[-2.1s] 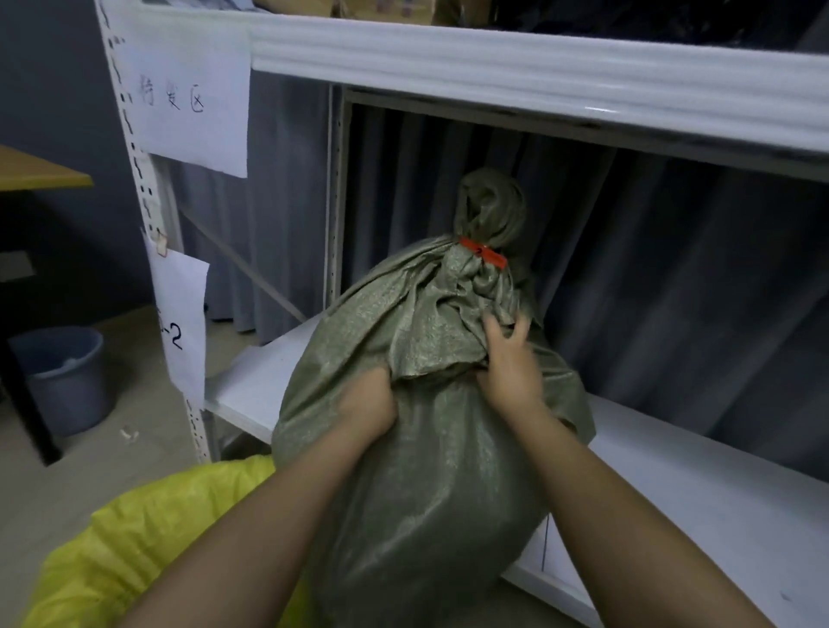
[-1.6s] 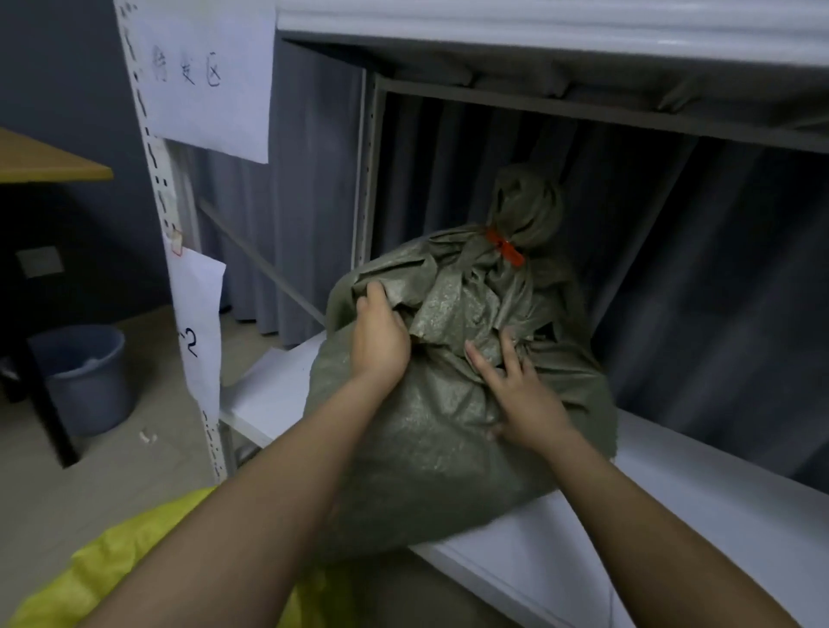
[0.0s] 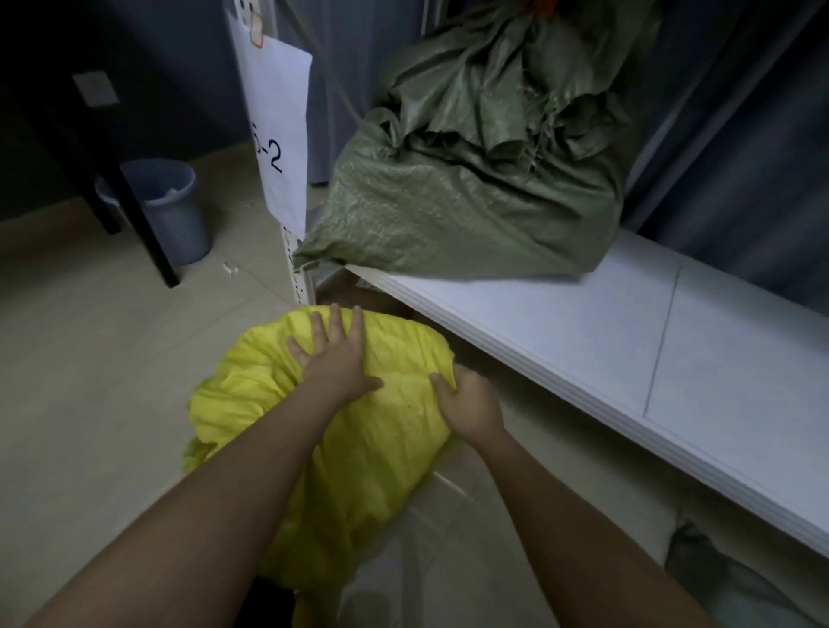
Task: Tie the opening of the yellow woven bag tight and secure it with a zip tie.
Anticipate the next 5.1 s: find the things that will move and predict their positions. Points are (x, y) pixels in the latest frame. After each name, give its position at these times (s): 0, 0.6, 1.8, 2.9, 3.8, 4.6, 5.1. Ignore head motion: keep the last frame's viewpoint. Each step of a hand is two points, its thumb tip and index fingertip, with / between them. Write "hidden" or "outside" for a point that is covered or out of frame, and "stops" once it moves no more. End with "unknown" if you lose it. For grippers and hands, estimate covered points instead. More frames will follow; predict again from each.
yellow woven bag: (337, 434) (579, 578) outside outside hidden hidden outside
left hand: (382, 377)/(353, 301) (685, 476)/(686, 461) (690, 531)/(708, 519) unknown
right hand: (433, 370)/(438, 377) (760, 579)/(759, 582) outside outside unknown

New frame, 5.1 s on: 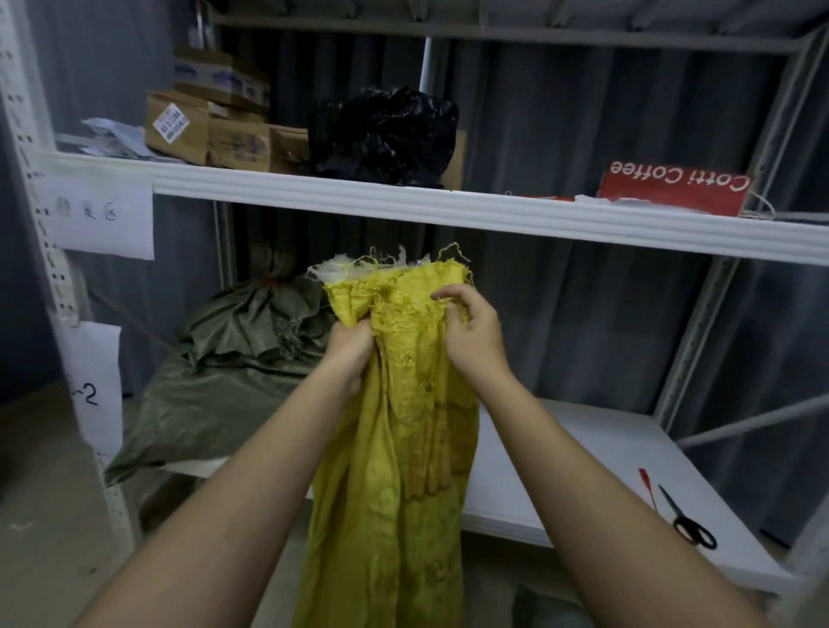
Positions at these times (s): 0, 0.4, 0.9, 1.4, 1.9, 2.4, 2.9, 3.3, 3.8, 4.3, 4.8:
yellow woven bag: (399, 466) (407, 471) (404, 477) (411, 494) (423, 511) (430, 564) (409, 571) (406, 606) outside outside outside
left hand: (391, 310)/(385, 311) (400, 322)/(406, 326) (422, 330)/(428, 329) (443, 356)/(425, 328) (492, 400)/(463, 370) (457, 397)/(442, 388) (439, 428)/(436, 393) (455, 506)/(425, 420) (473, 482)/(467, 462) (451, 481)/(459, 458) (489, 608)/(452, 490)
right hand: (450, 303)/(431, 295) (417, 353)/(430, 337) (417, 321)/(437, 320) (488, 308)/(470, 265) (487, 353)/(467, 344) (468, 339)/(459, 323) (446, 471)/(447, 366) (478, 464)/(474, 446) (503, 432)/(484, 423) (462, 526)/(476, 446) (498, 529)/(488, 518)

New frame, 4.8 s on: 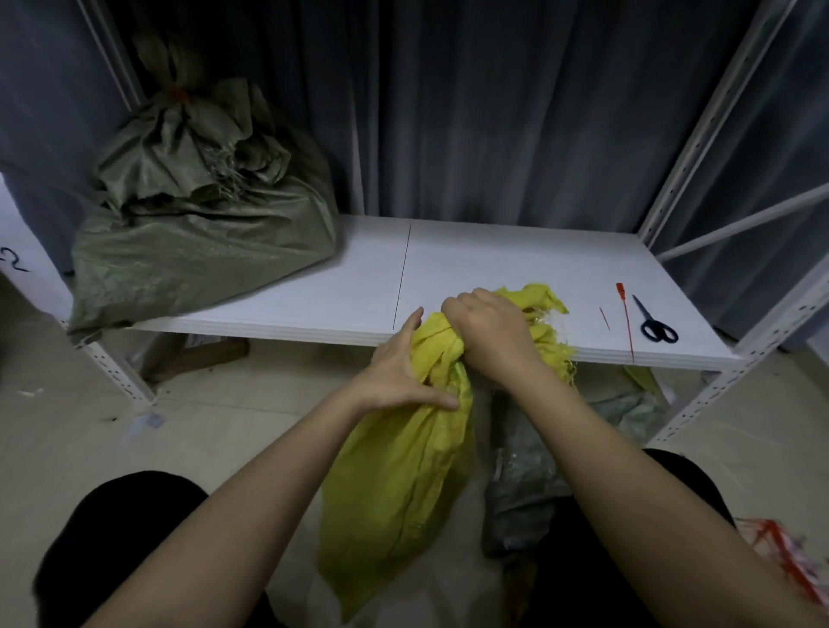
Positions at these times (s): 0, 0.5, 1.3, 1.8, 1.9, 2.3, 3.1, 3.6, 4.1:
yellow woven bag: (395, 466) (404, 460) (416, 468) (408, 465) (407, 466) (407, 462) (411, 457) (416, 451) (419, 455)
left hand: (463, 404)/(426, 311) (426, 343)/(433, 312) (473, 394)/(475, 328) (439, 368)/(442, 348) (423, 360)/(430, 342) (402, 378)/(409, 356) (460, 405)/(454, 384) (440, 362)/(435, 344) (435, 359)/(431, 337)
right hand: (472, 340)/(462, 331) (489, 362)/(492, 335) (501, 371)/(498, 353) (472, 390)/(449, 336) (464, 399)/(454, 342) (435, 409)/(450, 338) (468, 354)/(467, 335) (452, 388)/(454, 369) (431, 421)/(443, 381)

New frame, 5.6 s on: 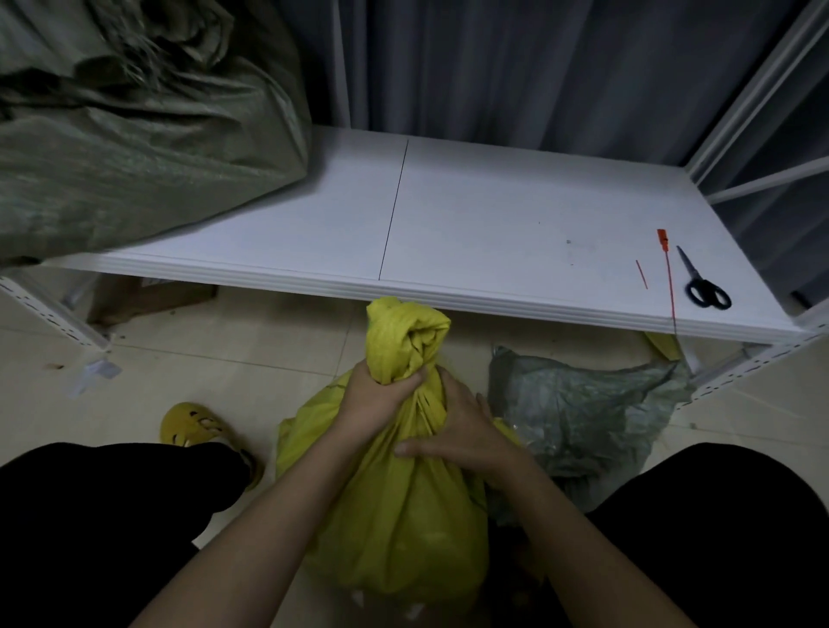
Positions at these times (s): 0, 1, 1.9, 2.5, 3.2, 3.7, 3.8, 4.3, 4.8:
yellow woven bag: (395, 479) (465, 411) (490, 388) (437, 438) (387, 472) (382, 464) (383, 465) (387, 469) (389, 479)
red zip tie: (668, 268) (668, 268) (677, 247) (481, 255) (351, 313) (321, 352) (322, 361) (317, 375) (314, 384)
left hand: (426, 368)/(414, 358) (528, 311)/(499, 287) (546, 295)/(515, 276) (483, 347)/(446, 294) (427, 383)/(408, 344) (424, 387)/(394, 369) (426, 393)/(398, 364) (426, 384)/(399, 334) (424, 393)/(397, 360)
right hand: (390, 444)/(430, 363) (606, 306)/(597, 303) (671, 291)/(667, 295) (532, 319)/(522, 310) (433, 374)/(424, 382) (431, 374)/(434, 353) (426, 372)/(431, 352) (454, 386)/(449, 378) (431, 419)/(435, 419)

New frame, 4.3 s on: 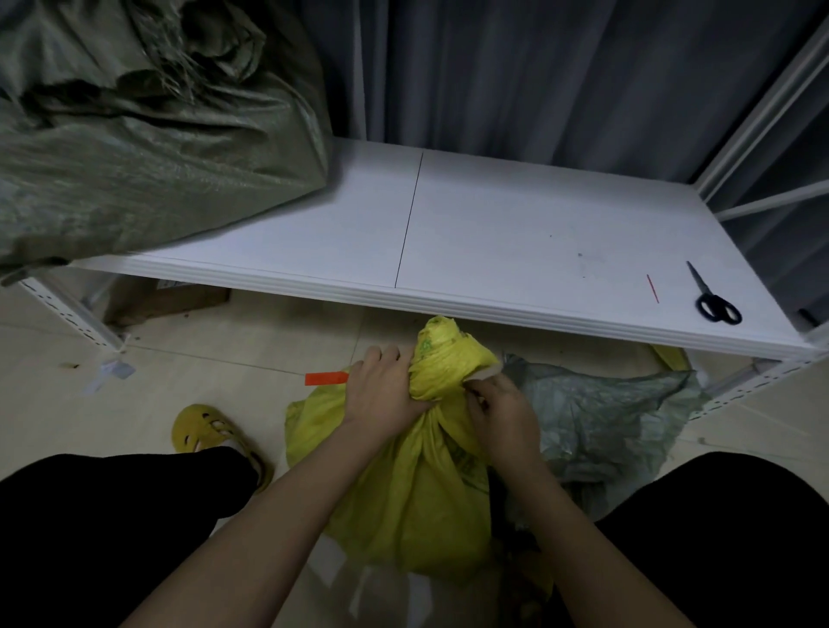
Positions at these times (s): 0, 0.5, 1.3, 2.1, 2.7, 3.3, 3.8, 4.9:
yellow woven bag: (404, 473) (405, 482) (405, 472) (404, 490) (403, 496) (402, 496) (403, 498) (401, 508)
red zip tie: (337, 378) (336, 390) (400, 404) (396, 395) (392, 394) (394, 397) (397, 398) (408, 429)
left hand: (444, 390)/(417, 340) (441, 399)/(415, 366) (387, 397)/(401, 386) (389, 381)/(395, 379) (379, 379)/(394, 379) (382, 381)/(398, 385) (387, 387)/(401, 387) (394, 403)/(407, 412)
right hand: (469, 393)/(464, 385) (449, 424)/(453, 425) (425, 421)/(432, 415) (419, 404)/(418, 411) (411, 404)/(410, 412) (412, 406)/(410, 414) (413, 405)/(409, 420) (406, 429)/(412, 436)

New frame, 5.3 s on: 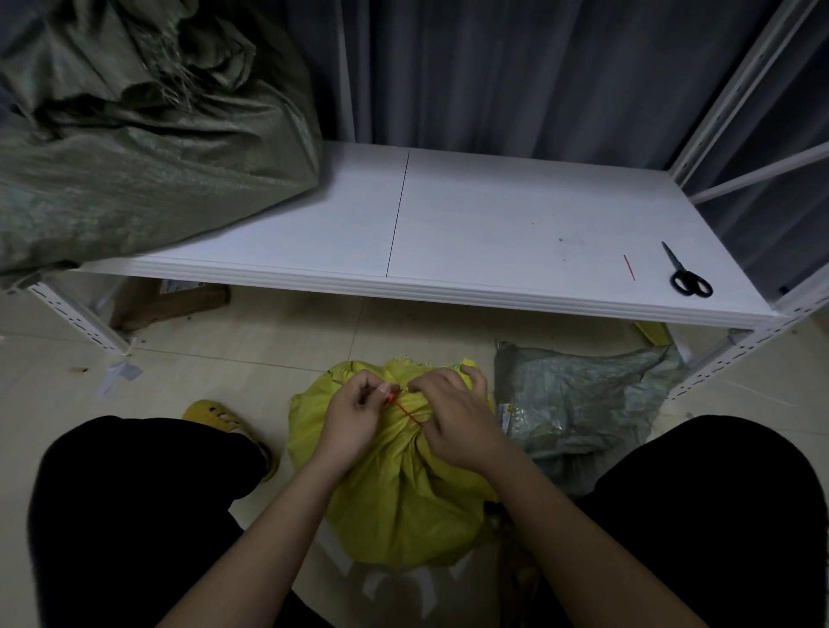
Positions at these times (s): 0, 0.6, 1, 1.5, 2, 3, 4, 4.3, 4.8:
yellow woven bag: (395, 466) (396, 462) (396, 462) (396, 462) (396, 462) (396, 462) (403, 441) (404, 424) (416, 402)
red zip tie: (394, 399) (401, 398) (412, 407) (409, 412) (413, 401) (409, 410) (420, 370) (430, 355) (443, 333)
left hand: (386, 384)/(388, 396) (396, 386)/(393, 400) (403, 395)/(410, 400) (390, 402)/(399, 407) (396, 404)/(405, 415) (404, 418)/(385, 427) (414, 364)/(406, 362) (423, 355)/(413, 359) (433, 323)/(423, 330)
right hand: (432, 419)/(406, 391) (399, 409)/(397, 393) (400, 403)/(402, 391) (401, 412)/(409, 409) (416, 407)/(416, 398) (406, 423)/(414, 406) (413, 369)/(411, 362) (423, 356)/(418, 352) (442, 337)/(433, 320)

